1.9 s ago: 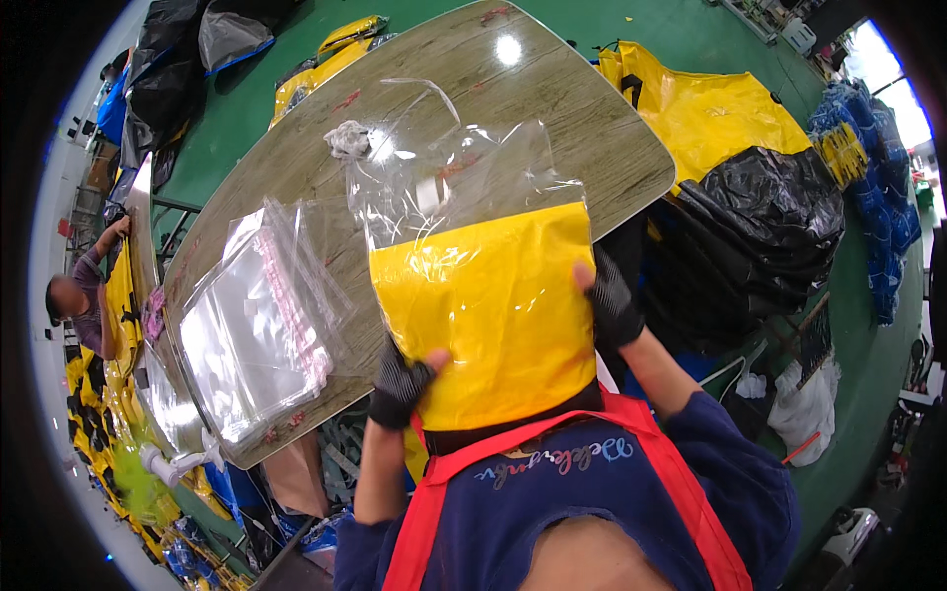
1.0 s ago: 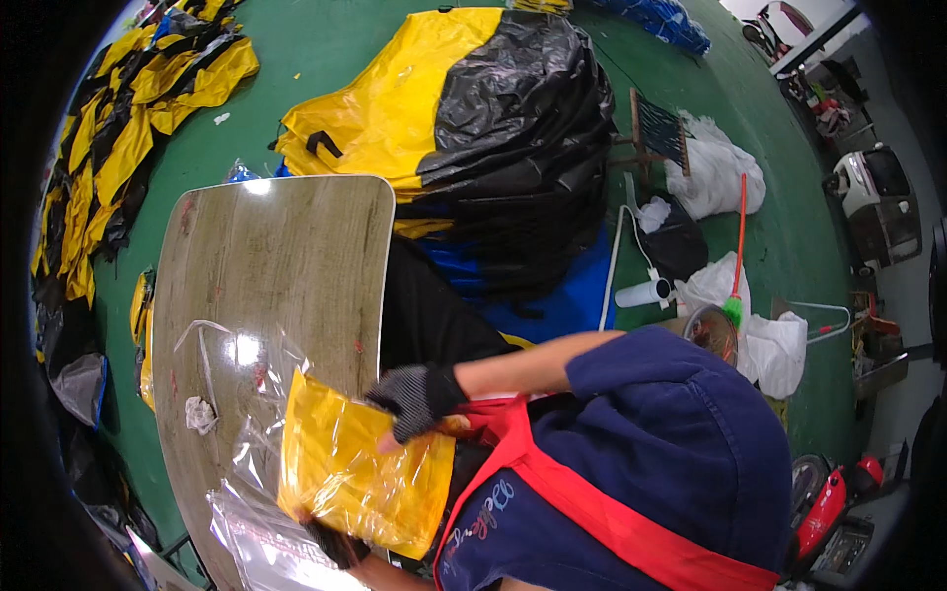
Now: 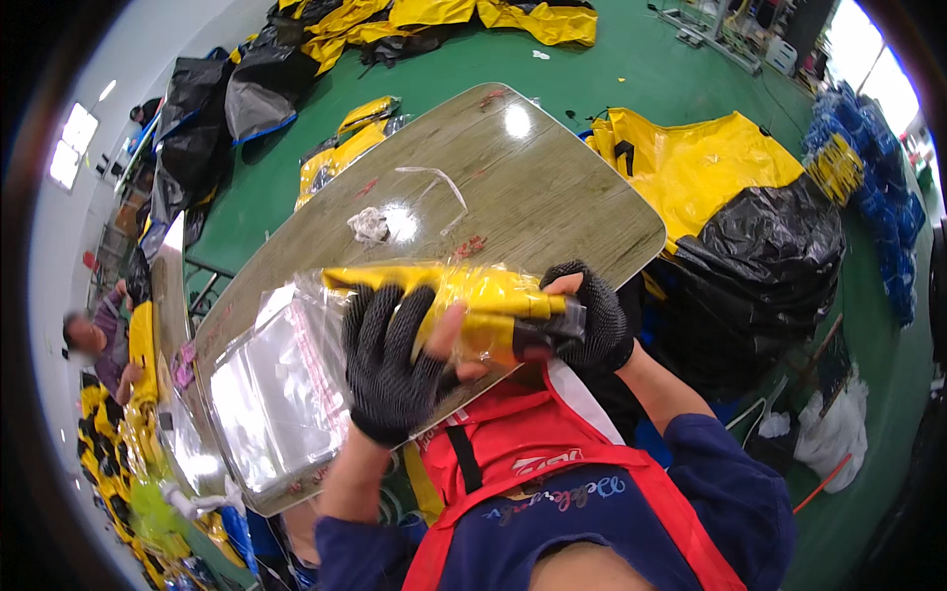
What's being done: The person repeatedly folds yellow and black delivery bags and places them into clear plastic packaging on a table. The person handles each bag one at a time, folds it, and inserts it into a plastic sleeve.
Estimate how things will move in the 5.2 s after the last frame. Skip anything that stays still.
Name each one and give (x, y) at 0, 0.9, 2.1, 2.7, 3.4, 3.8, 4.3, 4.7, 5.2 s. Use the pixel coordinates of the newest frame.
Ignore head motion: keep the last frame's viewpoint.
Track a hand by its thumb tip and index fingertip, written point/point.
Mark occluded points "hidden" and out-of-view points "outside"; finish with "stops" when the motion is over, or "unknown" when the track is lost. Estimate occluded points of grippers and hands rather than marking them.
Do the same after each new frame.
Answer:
yellow and black delivery bag: (459, 310) (466, 183) (428, 300) (482, 372) (456, 370) (458, 371) (456, 370) (451, 365) (470, 376)
clear plastic sleeve: (436, 310) (452, 170) (419, 301) (472, 352) (444, 347) (448, 351) (446, 350) (447, 361) (468, 370)
thin adhesive backing strip: hidden hidden hidden hidden hidden (354, 274) (442, 218) (373, 286) (373, 286)
left hand: (481, 353)/(458, 294) (525, 302)/(479, 277) (225, 381)/(242, 319) (338, 288)/(359, 274) (322, 298)/(343, 284) (326, 291)/(346, 282) (289, 309)/(312, 290) (334, 383)/(350, 372) (391, 353)/(376, 326)
right hand: (534, 353)/(548, 293) (590, 217)/(539, 193) (611, 153)/(580, 139) (445, 195)/(448, 182) (342, 179)/(353, 176) (337, 272)/(338, 264) (456, 184)/(451, 195) (527, 293)/(508, 286) (532, 296)/(525, 273)

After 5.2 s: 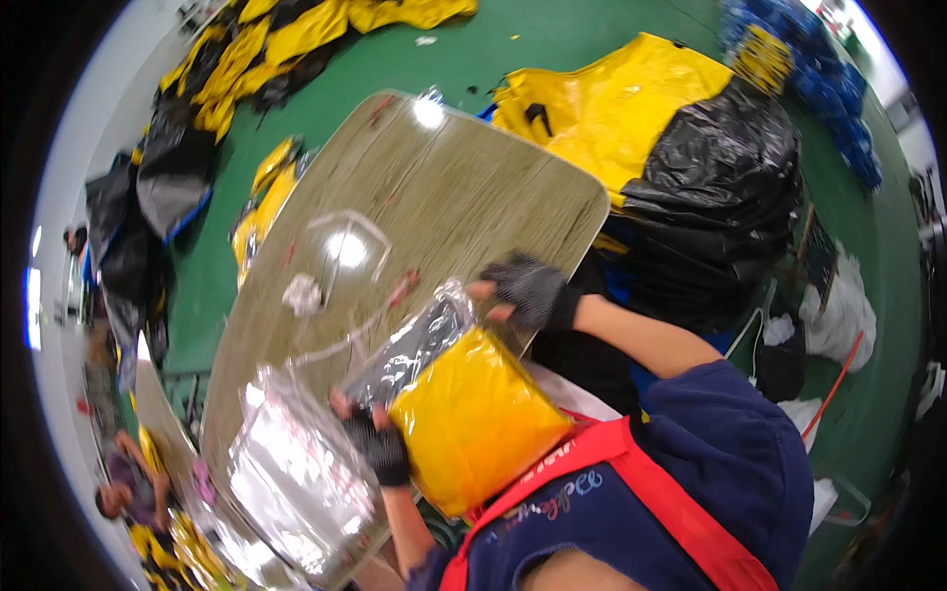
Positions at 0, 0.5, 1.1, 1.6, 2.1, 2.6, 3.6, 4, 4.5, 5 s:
yellow and black delivery bag: (459, 402) (249, 271) hidden hidden hidden hidden hidden hidden hidden hidden
clear plastic sleeve: (454, 396) (246, 270) hidden hidden hidden hidden hidden hidden hidden hidden
yellow and black delivery bag: (666, 133) (660, 131) (648, 210) (536, 292) (436, 309) (434, 361) (460, 362) (462, 352) (414, 360) (414, 357)
left hand: (374, 406)/(351, 384) (214, 391)/(248, 355) (283, 245)/(347, 232) (278, 424)/(269, 391) (438, 411)/(396, 370) (374, 331)/(343, 303) (387, 499)/(351, 472) (505, 374)/(509, 332) (320, 505)/(297, 497) (309, 470)/(272, 474)
right hand: (494, 304)/(480, 282) (601, 205)/(610, 198) (607, 384)/(581, 331) (548, 218)/(543, 182) (435, 63)/(430, 46) (604, 247)/(579, 247) (516, 294)/(481, 237) (591, 342)/(585, 334) (479, 234)/(496, 218) (478, 238)/(486, 213)

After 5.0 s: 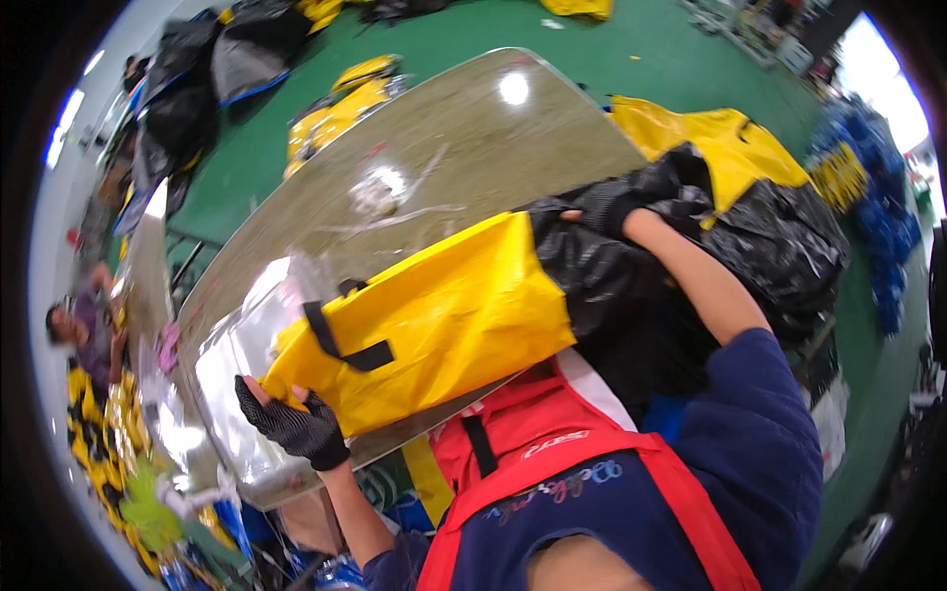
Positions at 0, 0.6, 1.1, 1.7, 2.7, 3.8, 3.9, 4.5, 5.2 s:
yellow and black delivery bag: (496, 295) (510, 283) (508, 279) (455, 309) (444, 330) (529, 305) (530, 310) (541, 222) (503, 303)
left hand: (305, 383)/(262, 373) (428, 305)/(399, 267) (593, 260)/(581, 212) (406, 268)/(388, 233) (317, 416)/(302, 381) (550, 232)/(557, 205) (549, 234)/(555, 208) (417, 204)/(406, 209) (375, 345)/(366, 324)
right hand: (561, 217)/(570, 199) (635, 223)/(653, 209) (679, 242)/(673, 236) (527, 331)/(512, 302) (442, 349)/(426, 315) (585, 334)/(580, 292) (592, 326)/(586, 294) (601, 243)/(590, 225) (571, 282)/(549, 269)

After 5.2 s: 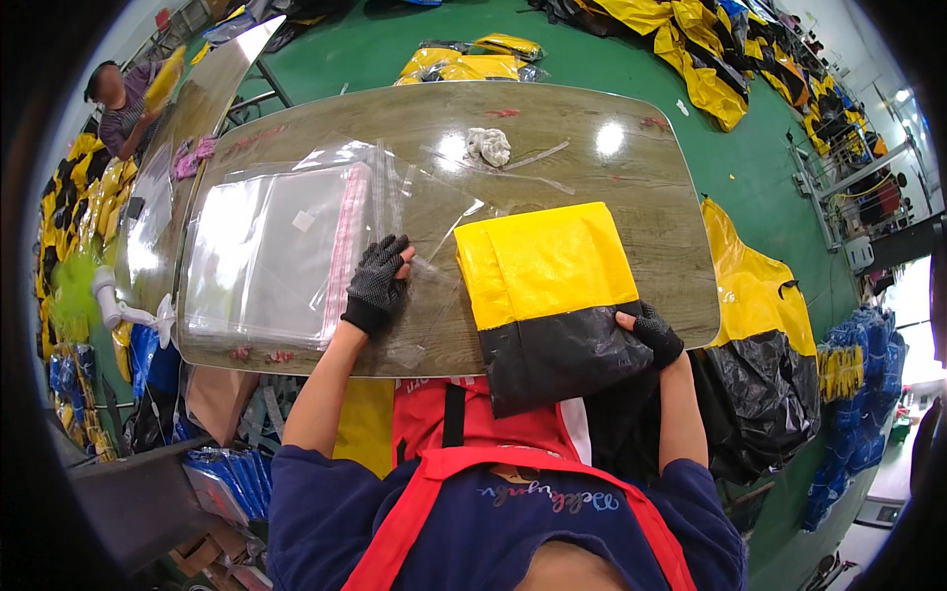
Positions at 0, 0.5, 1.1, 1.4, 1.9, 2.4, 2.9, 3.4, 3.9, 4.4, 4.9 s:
yellow and black delivery bag: (550, 303) (585, 288) (532, 294) (529, 297) (463, 345) (476, 355) (475, 356) (502, 371) (506, 366) (505, 363) (517, 365)
clear plastic sleeve: (296, 254) (322, 258) (298, 253) (338, 248) (396, 213) (495, 194) (496, 205) (511, 227) (510, 219) (520, 265) (531, 280)
left hand: (410, 270)/(414, 247) (393, 377)/(403, 360) (407, 293)/(404, 263) (394, 257)/(403, 238) (409, 306)/(416, 272) (405, 293)/(407, 268) (418, 299)/(421, 284) (437, 340)/(433, 328) (475, 335)/(475, 287) (432, 376)/(435, 339) (441, 383)/(449, 359)
right hand: (619, 319)/(603, 298) (645, 306)/(628, 292) (606, 306)/(589, 292) (599, 314)/(584, 298) (481, 227)/(487, 220) (559, 282)/(570, 281) (565, 309)/(564, 319) (580, 360)/(577, 368) (519, 346)/(532, 302) (553, 442)/(568, 375) (580, 358)/(573, 341)

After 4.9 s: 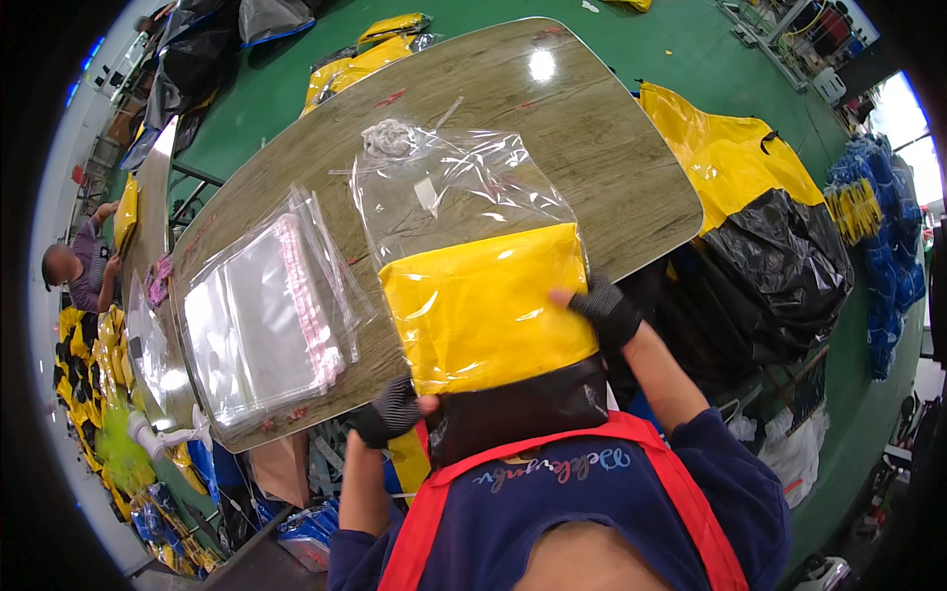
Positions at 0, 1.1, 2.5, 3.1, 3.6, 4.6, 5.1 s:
yellow and black delivery bag: (496, 337) (503, 341) (500, 248) (502, 77) (521, 181) (494, 298) (501, 318)
clear plastic sleeve: (471, 251) (490, 267) (457, 243) (488, 55) (521, 181) (488, 262) (494, 284)
left hand: (428, 385)/(433, 357) (428, 340)/(428, 324) (544, 291)/(545, 212) (586, 331)/(587, 298) (462, 265)/(414, 184) (309, 201)/(356, 200) (371, 178)/(390, 181)
right hand: (555, 306)/(547, 289) (563, 306)/(554, 288) (557, 274)/(559, 227) (653, 144)/(641, 122) (666, 164)/(644, 130) (589, 84)/(585, 90) (445, 152)/(441, 144)

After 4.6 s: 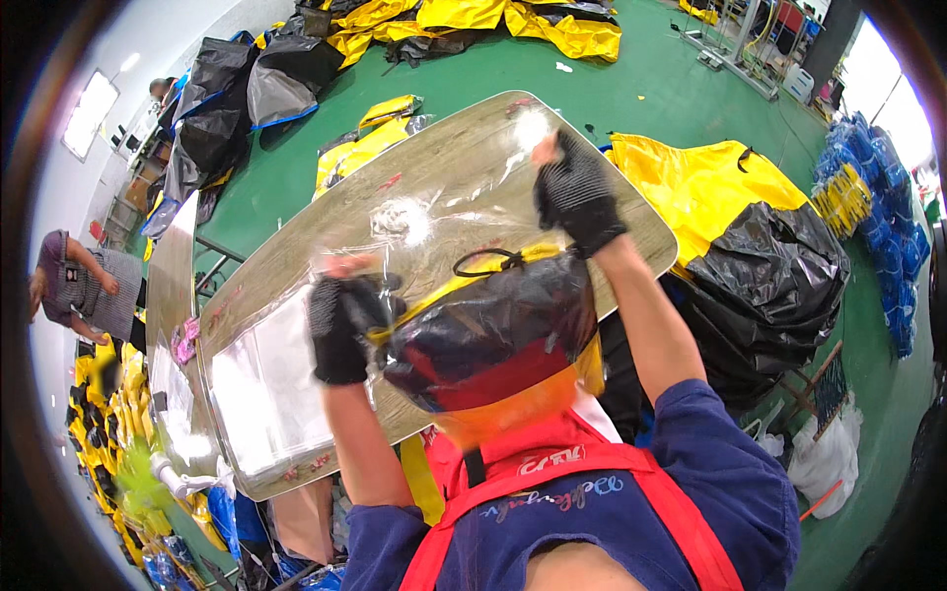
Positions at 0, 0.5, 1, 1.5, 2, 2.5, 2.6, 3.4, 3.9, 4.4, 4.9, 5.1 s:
yellow and black delivery bag: (488, 340) (502, 364) (504, 351) (496, 352) (496, 346) (497, 348) (498, 346) (492, 350) (496, 370) (444, 106) hidden hidden
clear plastic sleeve: (481, 310) (494, 334) (496, 321) (489, 326) (492, 320) (490, 319) (492, 320) (489, 344) (492, 363) (443, 108) hidden hidden
yellow and black delivery bag: (740, 222) (740, 222) (740, 222) (740, 222) (740, 222) (740, 222) (740, 222) (740, 222) (733, 218) (719, 221) (623, 266) (509, 268)
thin adhesive backing strip: hidden hidden hidden (399, 256) (408, 220) (524, 131) (522, 145) (509, 251) (509, 251) (509, 251) hidden hidden
left hand: (332, 263)/(370, 264) (383, 249)/(400, 252) (383, 251)/(400, 247) (393, 262)/(392, 249) (393, 256)/(398, 247) (375, 253)/(384, 242) (367, 256)/(379, 245) (375, 343)/(386, 326) (410, 362)/(392, 344) (394, 185)/(437, 202) (416, 209)/(419, 209) (270, 279)/(275, 277)
right hand: (542, 151)/(542, 156) (442, 223)/(438, 217) (520, 72)/(521, 77) (404, 242)/(408, 238) (404, 205)/(409, 198) (486, 103)/(494, 102) (536, 91)/(546, 94) (586, 285)/(557, 275) (670, 254)/(676, 239) (678, 301)/(678, 282) (492, 406)/(468, 367) (574, 267)/(584, 226)

